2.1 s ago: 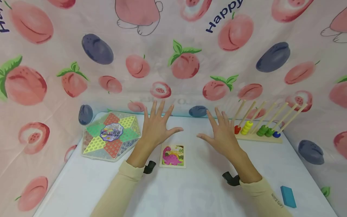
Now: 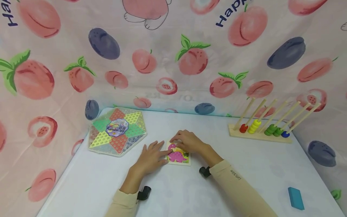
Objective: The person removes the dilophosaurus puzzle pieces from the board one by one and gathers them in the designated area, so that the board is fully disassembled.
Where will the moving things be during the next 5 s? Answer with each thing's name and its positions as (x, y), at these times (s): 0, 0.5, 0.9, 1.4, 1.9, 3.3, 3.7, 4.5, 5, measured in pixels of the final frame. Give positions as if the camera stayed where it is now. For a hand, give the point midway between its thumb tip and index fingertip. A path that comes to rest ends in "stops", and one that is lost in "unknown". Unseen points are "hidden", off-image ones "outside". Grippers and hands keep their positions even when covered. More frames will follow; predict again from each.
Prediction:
puzzle piece with pink dinosaur head: (172, 146) (172, 146) (172, 146) (172, 146) (172, 145) (204, 127) (203, 136) (201, 142) (202, 142)
right hand: (174, 144) (173, 145) (173, 145) (173, 144) (173, 144) (203, 125) (203, 134) (201, 141) (203, 142)

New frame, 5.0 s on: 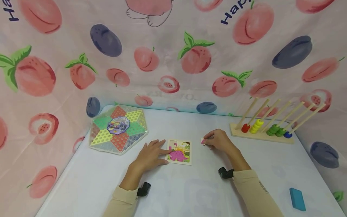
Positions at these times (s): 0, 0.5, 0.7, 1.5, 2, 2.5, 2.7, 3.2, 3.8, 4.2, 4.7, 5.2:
right hand: (204, 141) (205, 141) (205, 141) (205, 141) (204, 140) (204, 139) (201, 138) (186, 142) (177, 145) stops

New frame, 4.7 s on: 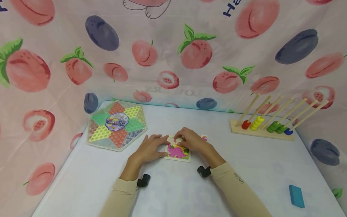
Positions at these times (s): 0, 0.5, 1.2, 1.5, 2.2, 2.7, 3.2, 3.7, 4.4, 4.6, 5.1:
cream puzzle piece with pink tab: (178, 141) (178, 141) (178, 140) (178, 140) (178, 140) (178, 141) (194, 136) (210, 134) (216, 138) stops
right hand: (177, 142) (177, 142) (176, 141) (177, 141) (176, 141) (177, 142) (194, 136) (207, 136) (213, 138) stops

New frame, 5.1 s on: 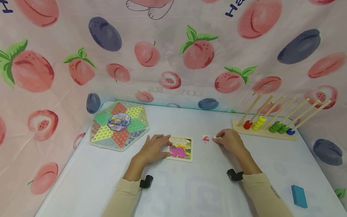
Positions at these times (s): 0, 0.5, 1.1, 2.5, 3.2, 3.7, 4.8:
right hand: (216, 139) (216, 139) (216, 139) (192, 139) (186, 145) stops

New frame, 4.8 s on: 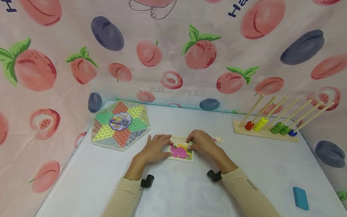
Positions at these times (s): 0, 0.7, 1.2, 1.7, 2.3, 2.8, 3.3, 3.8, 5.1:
puzzle piece with dark green foliage: (189, 143) (190, 143) (190, 142) (195, 144) (217, 137) (230, 140) (233, 140) stops
right hand: (188, 146) (187, 145) (187, 145) (195, 146) (215, 138) (230, 141) (233, 142) stops

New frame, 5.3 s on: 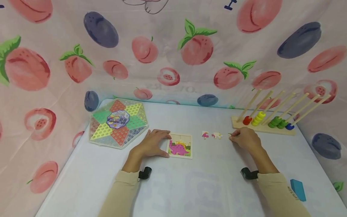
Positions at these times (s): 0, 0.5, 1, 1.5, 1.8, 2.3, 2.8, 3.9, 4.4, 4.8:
puzzle piece with pink dinosaur neck: (172, 145) (172, 145) (172, 145) (172, 145) (172, 145) (172, 145) (172, 144) (177, 140) (196, 131) (202, 136)
right hand: (231, 138) (218, 129) (191, 138) (177, 145) (176, 146) (176, 145) (176, 145) (179, 144) (196, 133) (204, 136)

